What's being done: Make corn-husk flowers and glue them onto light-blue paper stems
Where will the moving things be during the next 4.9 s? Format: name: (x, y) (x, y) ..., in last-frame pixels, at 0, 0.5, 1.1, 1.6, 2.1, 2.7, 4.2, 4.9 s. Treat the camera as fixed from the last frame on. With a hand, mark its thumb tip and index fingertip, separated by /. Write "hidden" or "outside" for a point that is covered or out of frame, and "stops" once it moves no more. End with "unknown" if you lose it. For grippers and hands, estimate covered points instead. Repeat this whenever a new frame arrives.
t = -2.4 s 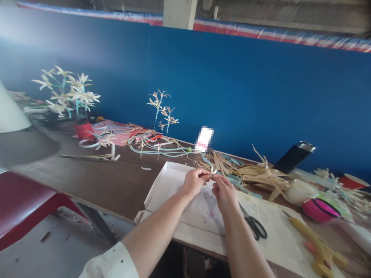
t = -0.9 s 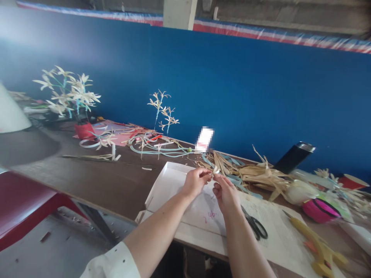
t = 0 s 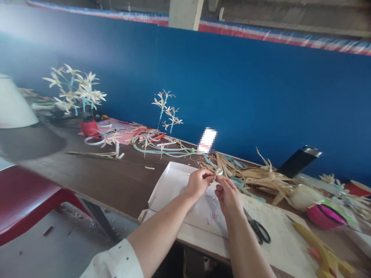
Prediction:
small corn-husk flower: (217, 173) (217, 173) (217, 173) (216, 173) (214, 173) (214, 172) (192, 154) (196, 154)
left hand: (214, 177)/(214, 176) (213, 176)/(214, 176) (213, 177)/(213, 177) (212, 176)/(212, 177) (210, 177)/(212, 179) (211, 176)/(212, 177) (193, 158)/(192, 158) (197, 160)/(196, 160)
right hand: (218, 177)/(219, 178) (217, 177)/(218, 178) (217, 176)/(217, 178) (216, 176)/(216, 178) (216, 176)/(215, 177) (218, 176)/(217, 176) (203, 178)/(201, 179) (198, 178)/(197, 179)

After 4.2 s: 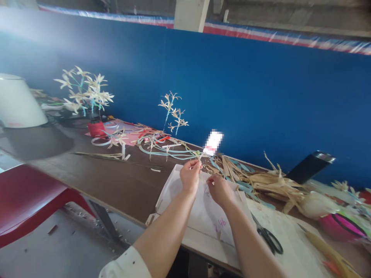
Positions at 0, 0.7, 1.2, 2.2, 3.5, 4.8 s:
small corn-husk flower: (199, 157) (204, 157) (206, 161) (208, 162) (220, 171) (221, 172)
corn-husk petal strip: hidden hidden (217, 173) (214, 175) (225, 173) hidden
left hand: (200, 161)/(199, 161) (205, 164)/(203, 164) (208, 165)/(206, 165) (209, 166)/(208, 166) (220, 175)/(218, 174) (220, 176)/(218, 175)
right hand: (209, 182)/(207, 183) (204, 182)/(203, 183) (221, 173)/(218, 177) (217, 178)/(215, 180) (225, 175)/(226, 176) (225, 175)/(225, 177)

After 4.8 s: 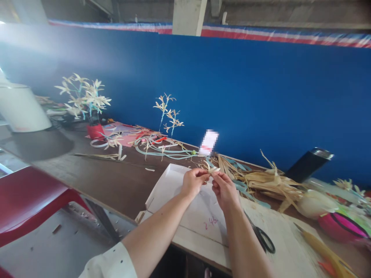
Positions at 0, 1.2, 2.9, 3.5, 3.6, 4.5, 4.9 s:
small corn-husk flower: (212, 170) (210, 170) (209, 170) (200, 163) stops
yellow hot glue gun: (322, 250) (322, 250) hidden (222, 171) (215, 175) (213, 178) (212, 178)
left hand: (210, 174)/(209, 173) (210, 174)/(208, 174) (207, 174)/(207, 175) (199, 166)/(200, 166) stops

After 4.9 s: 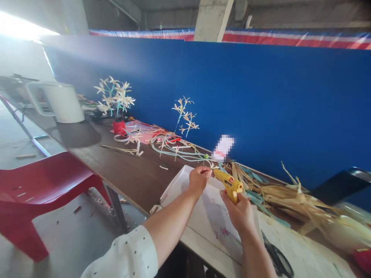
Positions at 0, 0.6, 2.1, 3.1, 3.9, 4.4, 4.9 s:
right hand: (222, 192)/(224, 196) (222, 190)/(227, 203) (220, 191)/(225, 202) (220, 192)/(225, 203) (219, 192)/(225, 204) (222, 191)/(225, 200) unknown

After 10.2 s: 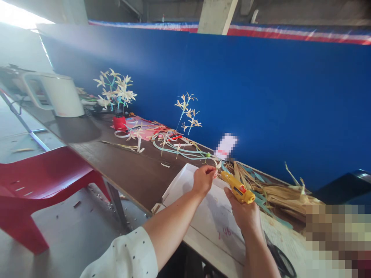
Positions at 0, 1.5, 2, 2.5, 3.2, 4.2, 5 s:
small corn-husk flower: (218, 165) (215, 165) (216, 165) (216, 167) (218, 169) (203, 154) (208, 156)
left hand: (216, 171)/(217, 170) (216, 170)/(216, 171) (216, 169)/(216, 169) (212, 165)/(212, 165) (214, 168)/(214, 168) (206, 156)/(204, 159) (212, 159)/(208, 161)

